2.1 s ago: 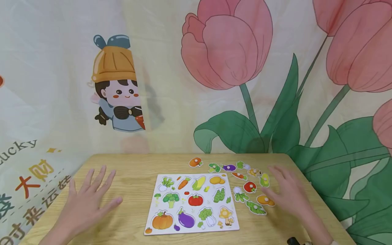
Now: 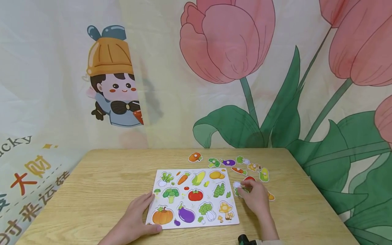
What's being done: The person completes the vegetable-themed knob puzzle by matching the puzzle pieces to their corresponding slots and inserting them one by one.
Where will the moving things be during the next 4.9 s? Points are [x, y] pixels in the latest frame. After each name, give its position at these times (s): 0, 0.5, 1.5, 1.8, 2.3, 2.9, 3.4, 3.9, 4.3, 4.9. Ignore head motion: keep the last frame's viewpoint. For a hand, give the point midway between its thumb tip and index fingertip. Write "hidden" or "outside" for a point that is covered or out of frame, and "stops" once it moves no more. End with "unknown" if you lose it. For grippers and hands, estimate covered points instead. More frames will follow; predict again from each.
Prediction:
white radish puzzle piece: [239, 189] [239, 188] [224, 176] [205, 179] [188, 180] [171, 179] [167, 180] stops
right hand: [229, 184] [229, 185] [213, 174] [196, 175] [177, 176] [160, 175] [156, 176] stops

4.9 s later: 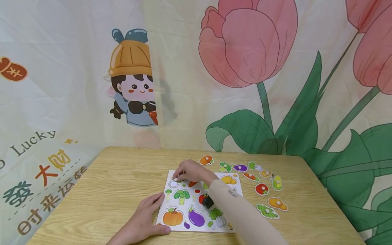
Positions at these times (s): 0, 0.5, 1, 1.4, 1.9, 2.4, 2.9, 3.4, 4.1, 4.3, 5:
orange carrot puzzle piece: [251, 177] [251, 177] [251, 177] [251, 177] [251, 177] [251, 177] [251, 177] [250, 177] [240, 174] [232, 172] [205, 177]
right hand: [166, 178] [166, 178] [166, 178] [168, 176] [194, 166] [237, 167] [241, 173] [239, 174] [230, 172] [221, 170] [196, 175]

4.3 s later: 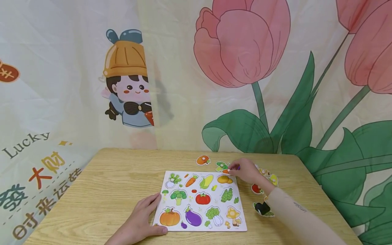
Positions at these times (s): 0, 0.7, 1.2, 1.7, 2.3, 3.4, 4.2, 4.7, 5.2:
orange carrot puzzle piece: [228, 171] [201, 177] [191, 181] stops
right hand: [218, 170] [192, 175] [183, 178] [180, 179] [180, 179] [180, 180] [189, 173] [223, 169] [252, 171]

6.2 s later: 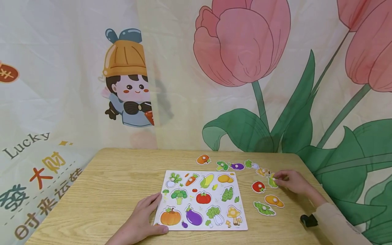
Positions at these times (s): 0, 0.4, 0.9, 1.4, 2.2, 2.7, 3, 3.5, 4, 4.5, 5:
yellow-green corn puzzle piece: [273, 180] [273, 180] [268, 180] [249, 176] [214, 178] [206, 181] stops
right hand: [262, 179] [262, 179] [258, 178] [240, 173] [206, 175] [198, 177] stops

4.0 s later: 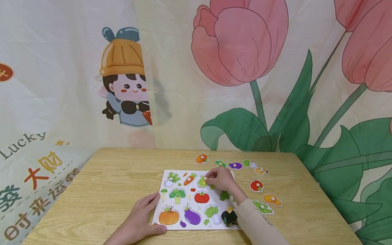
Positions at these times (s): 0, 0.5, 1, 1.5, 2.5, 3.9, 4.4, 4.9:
golden potato puzzle piece: [272, 199] [272, 199] [272, 199] [272, 199] [272, 199] [272, 200] [271, 200] [263, 190]
right hand: [195, 177] [195, 178] [195, 178] [195, 178] [233, 169] [260, 198] [259, 198] [251, 188]

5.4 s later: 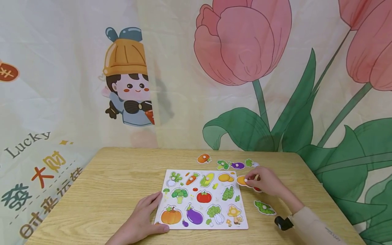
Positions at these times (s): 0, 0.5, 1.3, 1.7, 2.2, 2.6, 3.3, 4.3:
golden potato puzzle piece: [246, 181] [232, 178] [226, 177] stops
right hand: [234, 180] [222, 176] [215, 175] [215, 176] [215, 176] [215, 175] [216, 176] [214, 161]

